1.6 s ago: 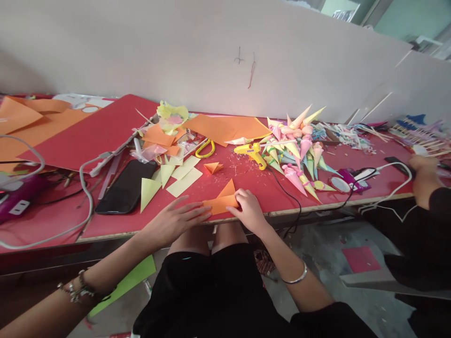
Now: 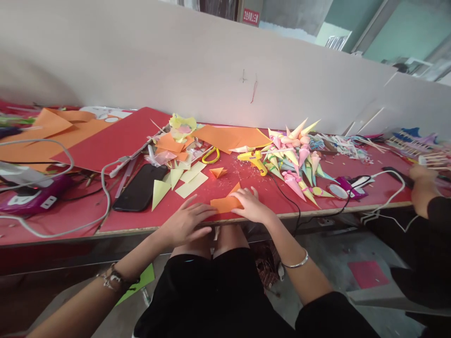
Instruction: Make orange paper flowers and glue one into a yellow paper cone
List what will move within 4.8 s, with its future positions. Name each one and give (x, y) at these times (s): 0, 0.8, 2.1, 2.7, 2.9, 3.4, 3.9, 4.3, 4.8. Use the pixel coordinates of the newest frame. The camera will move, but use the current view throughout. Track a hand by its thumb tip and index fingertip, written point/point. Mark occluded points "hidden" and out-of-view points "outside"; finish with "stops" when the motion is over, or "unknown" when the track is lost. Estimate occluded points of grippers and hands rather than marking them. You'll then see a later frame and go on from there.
orange paper sheet folded into a triangle: (233, 192) (232, 201) (232, 206) (230, 200) (219, 195) (223, 194) (219, 197) (229, 206) (225, 201)
rectangular orange paper strip: (225, 204) (244, 202) (243, 202) (257, 204) (241, 196) (184, 143) (180, 150) stops
left hand: (209, 226)/(219, 213) (227, 202)/(229, 194) (231, 202)/(231, 189) (231, 198)/(232, 187) (234, 193)/(235, 198) (182, 149)/(181, 158) (199, 184)/(220, 172) (216, 209)/(230, 206) (214, 212)/(218, 211)
right hand: (233, 209)/(228, 199) (242, 187)/(239, 188) (247, 204)/(243, 202) (262, 204)/(256, 204) (248, 197)/(242, 196) (228, 204)/(232, 185) (236, 198)/(228, 197) (240, 203)/(231, 204) (239, 209)/(234, 211)

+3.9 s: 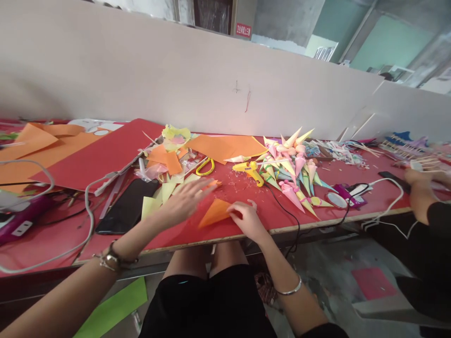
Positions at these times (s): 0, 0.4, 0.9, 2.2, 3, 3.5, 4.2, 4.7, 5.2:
orange paper sheet folded into a triangle: (215, 212) (226, 222) (222, 217) (222, 216) (221, 216) (223, 213) stops
left hand: (194, 200)/(216, 186) (213, 225)/(227, 222) (210, 230)/(214, 228) (209, 217)/(200, 227) (203, 228)/(218, 217) (200, 228)/(219, 216) (201, 227)/(219, 211) (202, 226)/(213, 207) (204, 224)/(212, 211)
right hand: (234, 213)/(225, 212) (238, 218)/(229, 219) (236, 225)/(232, 227) (236, 214)/(243, 222) (235, 213)/(241, 220) (214, 233)/(202, 227) (256, 227)/(239, 222) (254, 221)/(248, 207) (232, 221)/(231, 209)

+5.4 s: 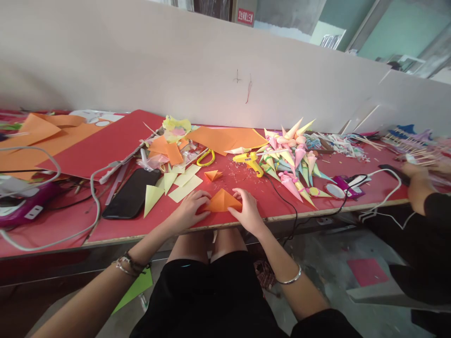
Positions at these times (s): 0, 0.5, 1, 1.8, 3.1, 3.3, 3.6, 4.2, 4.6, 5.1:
orange paper sheet folded into a triangle: (222, 202) (222, 201) (214, 214) (211, 205) (209, 196) (209, 196) (211, 194) (213, 188) (216, 183) (216, 188)
left hand: (209, 210)/(210, 208) (212, 212)/(219, 212) (207, 233)/(206, 228) (198, 217)/(191, 223) (198, 210)/(199, 211) (201, 211)/(202, 212) (204, 208)/(207, 210) (209, 193)/(206, 206) (211, 191)/(212, 200) (215, 196)/(216, 202)
right hand: (231, 207)/(231, 193) (233, 211)/(223, 205) (229, 219)/(223, 217) (221, 208)/(225, 206) unknown

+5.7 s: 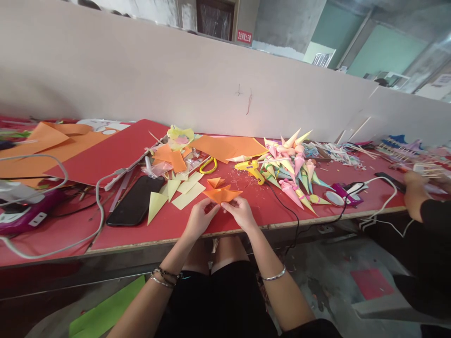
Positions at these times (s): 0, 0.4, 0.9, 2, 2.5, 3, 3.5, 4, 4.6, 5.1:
orange paper sheet folded into a triangle: (221, 195) (221, 198) (216, 201) (216, 202) (218, 206) (224, 203) (223, 202) (223, 208) (226, 214) (225, 216)
left hand: (220, 204)/(220, 206) (223, 207)/(221, 204) (219, 202)/(218, 200) (221, 203)/(220, 204) (223, 207)/(219, 212) (225, 210)/(216, 221) (222, 208)/(214, 218) (221, 213)/(223, 206) (221, 221)/(225, 207) (218, 220)/(217, 223)
right hand: (221, 203)/(222, 204) (218, 207)/(217, 207) (224, 200)/(222, 201) (230, 195)/(228, 197) (227, 199)/(228, 208) (230, 197)/(234, 209) (229, 197)/(231, 209) (229, 207)/(226, 204) (228, 221)/(224, 213) (229, 218)/(225, 220)

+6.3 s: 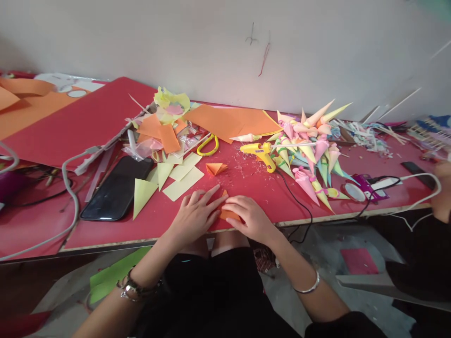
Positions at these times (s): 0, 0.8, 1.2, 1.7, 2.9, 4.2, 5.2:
small folded orange paper flower piece: (216, 168) (216, 168) (216, 168) (216, 168) (216, 168) (214, 170) (210, 198)
left hand: (218, 211)/(227, 197) (221, 226)/(226, 214) (216, 218)/(213, 221) (217, 213)/(209, 220) (211, 215)/(222, 200) (209, 174)/(216, 166) (208, 199)/(205, 203)
right hand: (228, 218)/(222, 208) (224, 221)/(223, 222) (223, 212)/(223, 218) (224, 203)/(229, 208) (225, 226)/(217, 212) (223, 224)/(224, 202) (219, 212)/(227, 199)

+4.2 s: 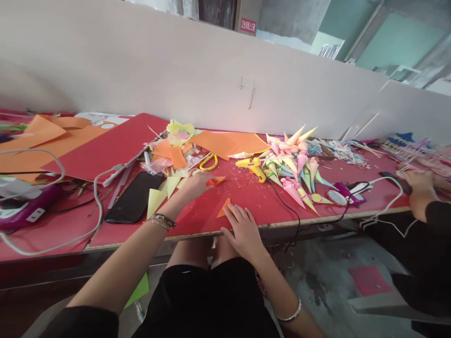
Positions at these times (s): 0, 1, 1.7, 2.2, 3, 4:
orange paper sheet folded into a triangle: (225, 208) (225, 208) (225, 202) (225, 198) stops
small folded orange paper flower piece: (216, 181) (212, 205) (210, 201) (205, 187) stops
thin wooden stick: hidden hidden hidden (199, 159) (220, 194) (223, 202)
left hand: (211, 185)/(217, 178) (210, 205)/(207, 210) (207, 203)/(204, 203) (195, 169)/(195, 163) (192, 209)/(192, 212) (220, 207)/(225, 201)
right hand: (223, 227)/(224, 208) (220, 216)/(226, 205) (226, 207)/(231, 201) (231, 205)/(233, 194) (239, 207)/(233, 192) (231, 201)/(228, 202)

